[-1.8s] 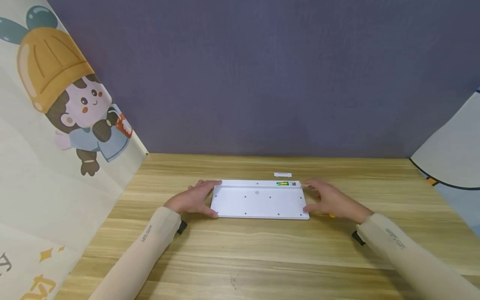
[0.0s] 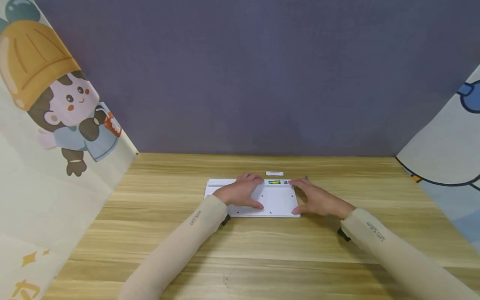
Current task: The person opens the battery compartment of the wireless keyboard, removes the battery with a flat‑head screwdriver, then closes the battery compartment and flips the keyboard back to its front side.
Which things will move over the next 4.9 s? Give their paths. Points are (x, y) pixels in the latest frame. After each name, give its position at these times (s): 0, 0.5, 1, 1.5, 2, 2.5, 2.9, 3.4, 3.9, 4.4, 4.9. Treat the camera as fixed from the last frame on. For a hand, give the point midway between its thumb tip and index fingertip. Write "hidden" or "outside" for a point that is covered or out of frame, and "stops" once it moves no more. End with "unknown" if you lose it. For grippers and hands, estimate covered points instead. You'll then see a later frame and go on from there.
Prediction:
small green battery: (275, 182) (275, 182) (275, 182) (275, 182) (278, 181) (280, 178) (279, 175) (252, 165) (223, 162) (212, 169) hidden
left hand: (266, 195) (273, 194) (283, 187) (281, 184) (281, 183) (284, 180) (283, 177) (256, 168) (226, 165) (214, 170) (211, 172)

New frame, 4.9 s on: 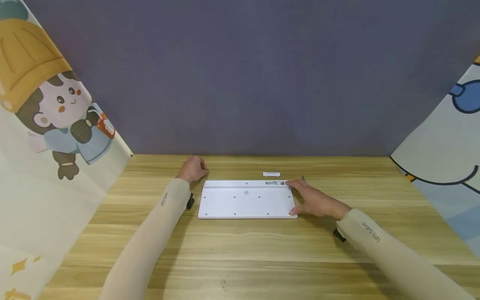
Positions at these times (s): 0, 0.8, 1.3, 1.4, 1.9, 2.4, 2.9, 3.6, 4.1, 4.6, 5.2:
left hand: (207, 173) (209, 170) (210, 169) (210, 169) (208, 172) (208, 188) (207, 197) stops

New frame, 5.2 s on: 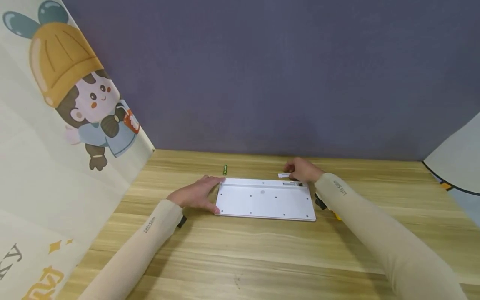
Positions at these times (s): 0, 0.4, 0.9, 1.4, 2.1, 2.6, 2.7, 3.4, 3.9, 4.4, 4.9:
right hand: (289, 175) (291, 176) (295, 178) (295, 182) (295, 185) (288, 196) (288, 197) (287, 196) (280, 200) (263, 200) (260, 200)

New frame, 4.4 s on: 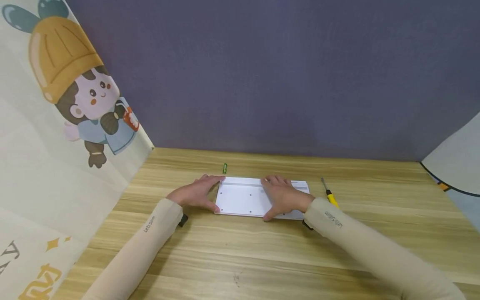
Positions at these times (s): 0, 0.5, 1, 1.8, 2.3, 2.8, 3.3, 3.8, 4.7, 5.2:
white wireless keyboard: (264, 198) (264, 199) (263, 193) (259, 180) (257, 175) (255, 172) (262, 169) (263, 170) (266, 170) (268, 170)
left hand: (223, 195) (224, 195) (223, 185) (226, 158) (230, 147) (240, 141) (258, 135) (261, 136) stops
right hand: (264, 199) (260, 199) (261, 195) (266, 183) (265, 181) (260, 181) (264, 179) (266, 173) (272, 145) (275, 137)

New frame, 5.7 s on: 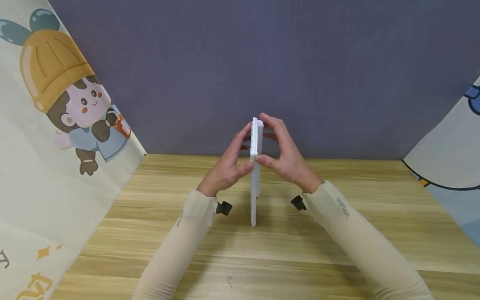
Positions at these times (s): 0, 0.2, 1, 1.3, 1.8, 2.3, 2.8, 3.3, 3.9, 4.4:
white wireless keyboard: (256, 169) (258, 170) (269, 170) (274, 171) (281, 175) (280, 179) (268, 183) (261, 189) (258, 197) (257, 200)
left hand: (254, 140) (257, 144) (273, 161) (277, 168) (278, 180) (267, 189) (253, 191) (249, 194) (250, 199) (251, 202)
right hand: (261, 133) (263, 133) (282, 139) (292, 142) (308, 149) (315, 160) (310, 172) (304, 183) (300, 199) (299, 204)

